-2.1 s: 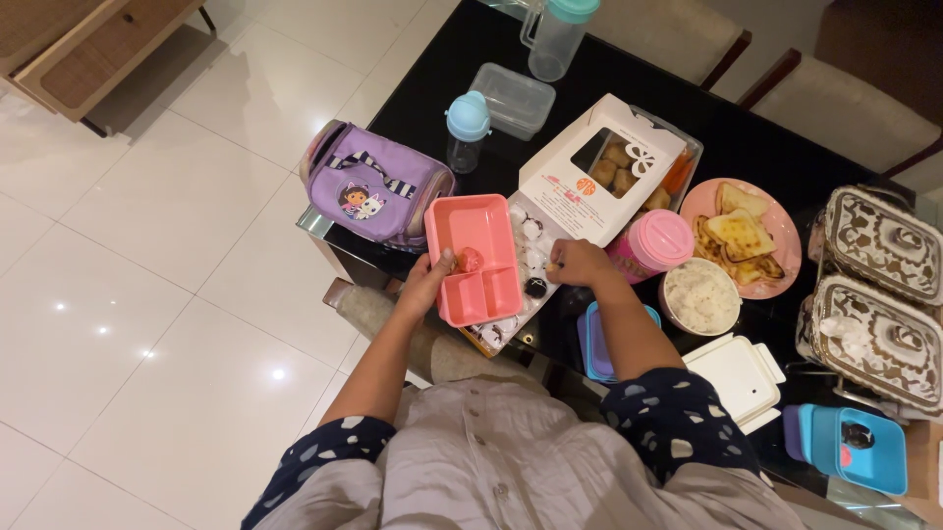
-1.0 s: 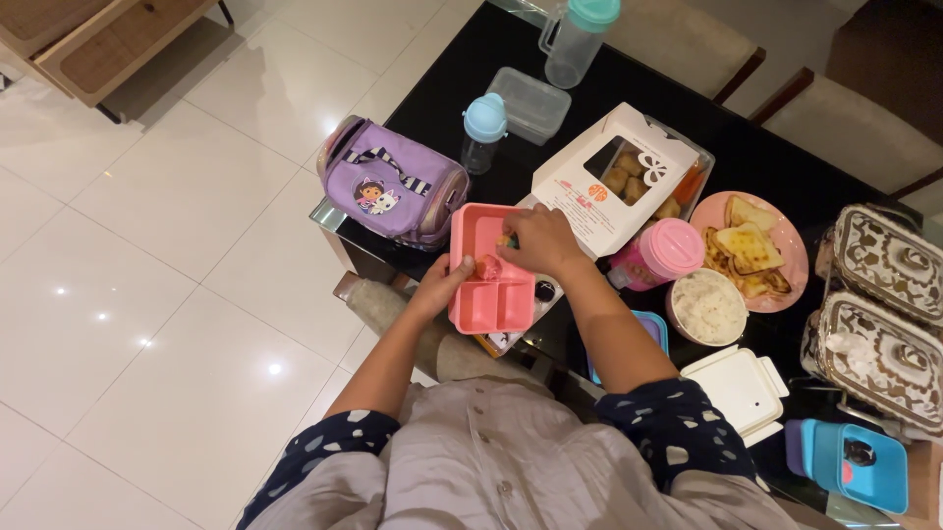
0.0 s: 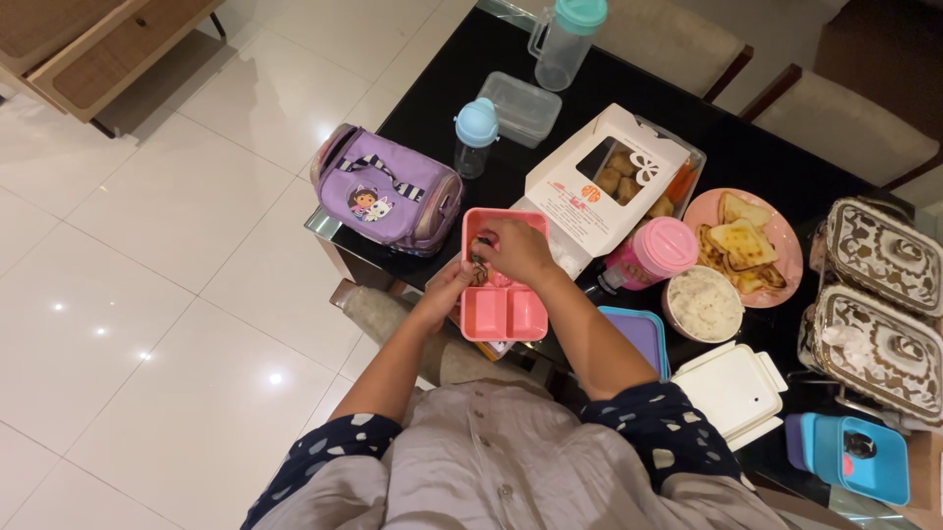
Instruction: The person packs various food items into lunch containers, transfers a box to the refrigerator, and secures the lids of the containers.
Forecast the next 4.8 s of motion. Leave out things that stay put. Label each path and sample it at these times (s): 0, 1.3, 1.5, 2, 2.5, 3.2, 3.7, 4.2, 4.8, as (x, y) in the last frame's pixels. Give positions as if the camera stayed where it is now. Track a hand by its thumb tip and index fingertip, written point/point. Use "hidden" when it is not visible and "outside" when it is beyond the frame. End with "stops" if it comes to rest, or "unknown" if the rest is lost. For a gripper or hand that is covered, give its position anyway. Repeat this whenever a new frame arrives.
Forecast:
pink compartment lunch box: (505, 277) (583, 309) (621, 332) (644, 351) stops
dark green topped mini donut: (482, 244) (562, 279) (594, 303) (610, 329) (612, 338) stops
crumpled white tissue: (846, 344) (846, 344) (846, 344) (846, 344) (846, 344) (828, 330) (776, 377) (775, 407) (782, 430)
left hand: (468, 263)/(482, 271) (553, 287)/(561, 302) (597, 310)/(599, 323) (618, 338)/(579, 317) (751, 378)/(742, 352) (786, 370)/(777, 356) (762, 366)/(763, 369) (758, 396)/(749, 384) (767, 424)/(758, 414)
right hand: (474, 247)/(478, 230) (663, 326)/(664, 305) (696, 351)/(713, 332) (726, 349)/(722, 325) (828, 401)/(808, 376) (834, 337)/(843, 328) (799, 384)/(798, 380) (812, 442)/(823, 415) (812, 457)/(824, 436)

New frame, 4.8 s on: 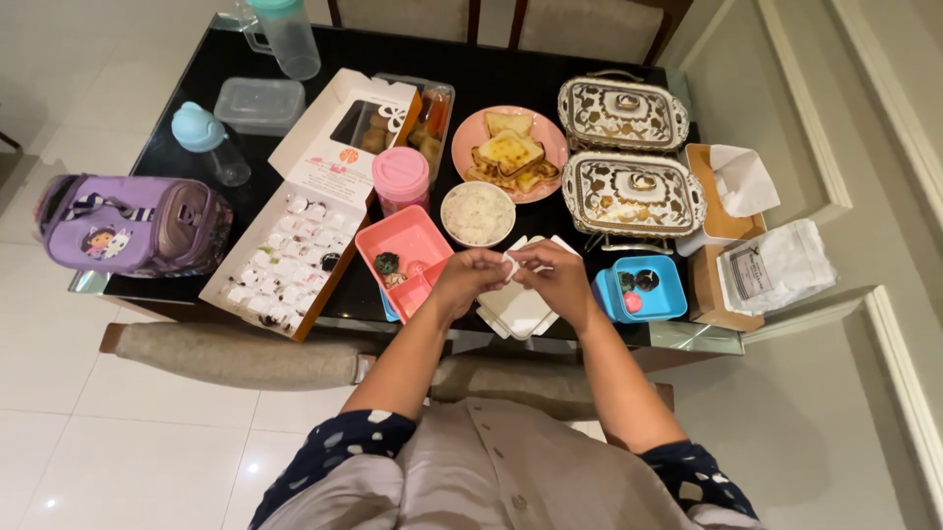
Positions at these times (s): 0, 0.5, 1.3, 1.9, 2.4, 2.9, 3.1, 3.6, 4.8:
crumpled white tissue: (510, 265) (532, 259) hidden hidden hidden hidden hidden hidden hidden
orange donut box with window lid: (309, 206) (309, 206) (309, 206) (309, 206) (291, 187) (292, 195) (312, 178) (315, 172) (304, 208)
left hand: (506, 266)/(505, 263) (525, 258)/(530, 254) (508, 220)/(511, 213) (261, 248)/(256, 241) (240, 262)/(227, 253) (171, 264)/(212, 254) (200, 243)/(225, 246) (245, 237)/(240, 243) (229, 225)/(240, 244)
right hand: (515, 272)/(518, 251) (525, 265)/(531, 253) (545, 192)/(557, 183) (335, 177)/(337, 182) (311, 179)/(337, 163) (337, 208)/(340, 201) (338, 178)/(345, 171) (342, 175)/(364, 147) (305, 238)/(310, 215)

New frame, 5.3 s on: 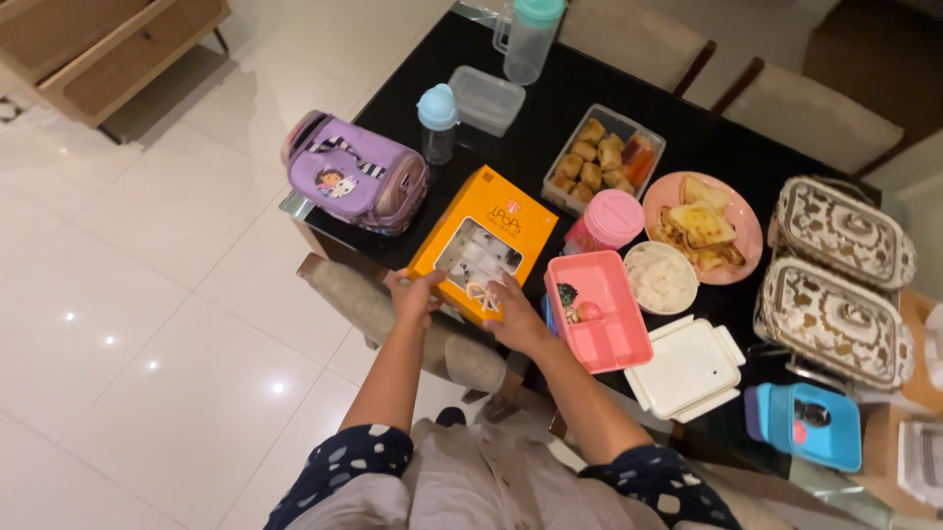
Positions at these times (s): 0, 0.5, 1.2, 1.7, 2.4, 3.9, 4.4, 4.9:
orange donut box with window lid: (483, 244) (274, 239) outside outside outside outside outside hidden
left hand: (443, 272)/(408, 269) (263, 322)/(246, 332) outside outside outside outside outside outside
right hand: (484, 327)/(490, 284) (340, 314)/(360, 264) outside outside outside outside outside outside

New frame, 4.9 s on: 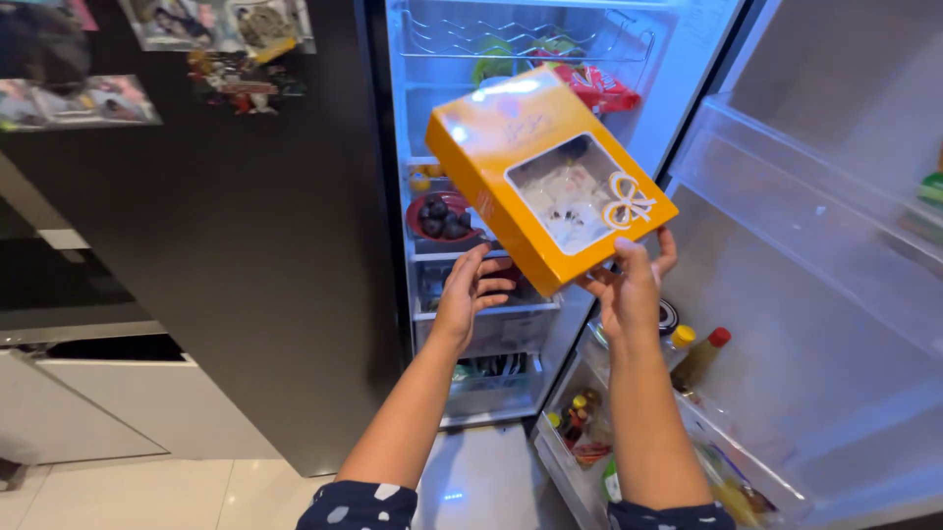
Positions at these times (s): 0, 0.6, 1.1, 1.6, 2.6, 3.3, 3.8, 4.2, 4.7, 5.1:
orange donut box with window lid: (550, 177) (646, 62) (569, 96) (546, 159) (552, 52) hidden hidden hidden hidden hidden
dark refrigerator door: (796, 280) (796, 280) (796, 280) (796, 280) (796, 280) (642, 220) (568, 220) (559, 239) (461, 314) hidden
left hand: (472, 254)/(489, 246) (505, 219)/(518, 211) (477, 186)/(492, 182) (478, 197)/(494, 201) (515, 238)/(523, 237) (502, 315)/(505, 313) (455, 351)/(459, 349) (425, 383)/(429, 379) (202, 523)/(207, 514) outside
right hand: (624, 243)/(656, 227) (697, 111)/(739, 125) (696, 142)/(672, 113) (664, 173)/(640, 156) (570, 226)/(565, 223) (542, 341)/(548, 334) (489, 340)/(502, 311) (446, 370)/(455, 339) (230, 524)/(210, 510) outside

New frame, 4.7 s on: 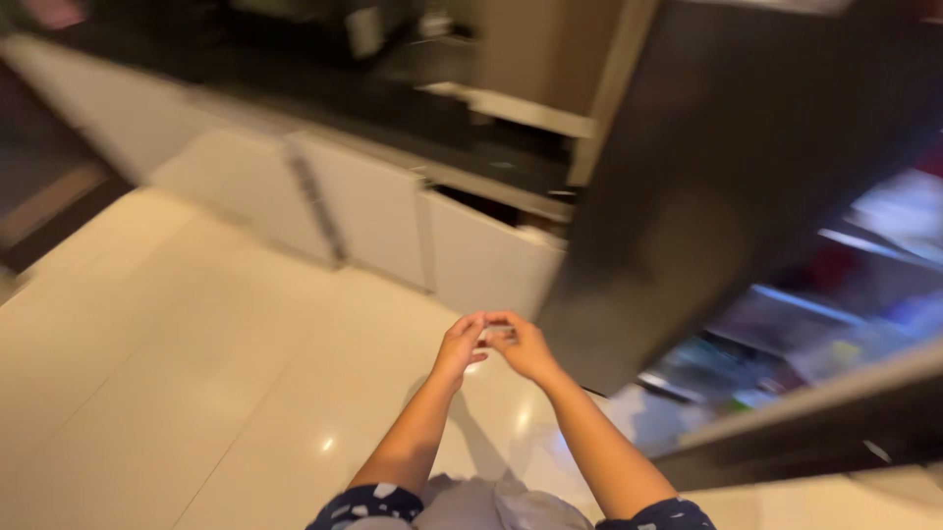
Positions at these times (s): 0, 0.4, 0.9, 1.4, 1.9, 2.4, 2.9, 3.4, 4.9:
left hand: (479, 319)/(485, 315) (314, 307)/(319, 308) (122, 386)/(131, 386) outside outside outside outside outside outside
right hand: (488, 339)/(488, 318) (320, 313)/(317, 310) (149, 379)/(118, 373) outside outside outside outside outside outside

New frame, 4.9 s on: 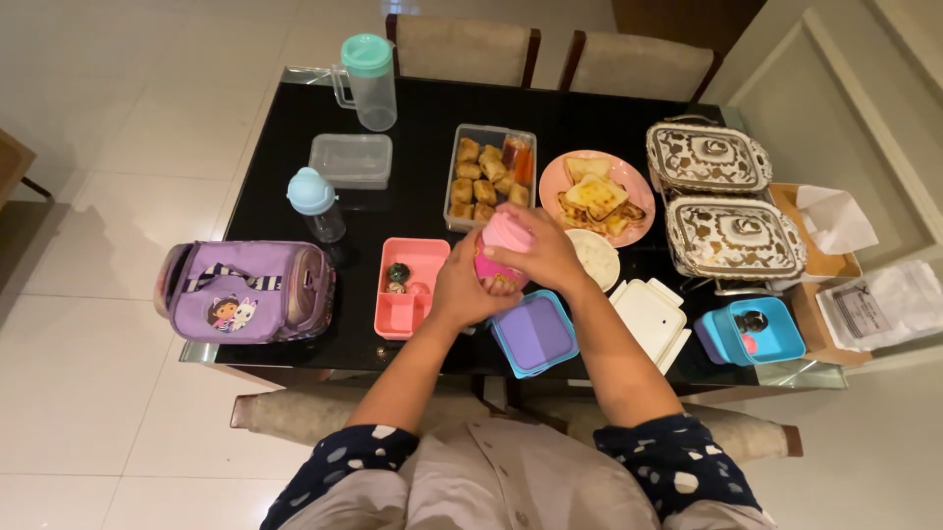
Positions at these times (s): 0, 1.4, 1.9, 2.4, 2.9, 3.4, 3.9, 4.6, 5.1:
pink wafer stick jar: (498, 266) (508, 302) (485, 343) (491, 287) (506, 263) (510, 273) stops
round pink jar lid: (508, 234) (530, 288) (535, 302) (541, 324) (552, 332) stops
pink striped wafer stick: hidden hidden hidden hidden hidden hidden hidden (514, 241) (465, 244)
left hand: (519, 298)/(481, 225) (507, 331)/(501, 261) (480, 363)/(503, 305) (506, 321)/(467, 247) (526, 286)/(480, 235) (511, 295)/(479, 252) (495, 300)/(471, 259) (520, 256)/(513, 233) (466, 247)/(459, 236)
right hand: (486, 257)/(503, 204) (512, 282)/(515, 244) (555, 349)/(519, 295) (541, 359)/(538, 292) (532, 258)/(538, 232) (536, 256)/(538, 242) (528, 270)/(525, 265) (520, 228)/(535, 226) (519, 258)/(521, 250)

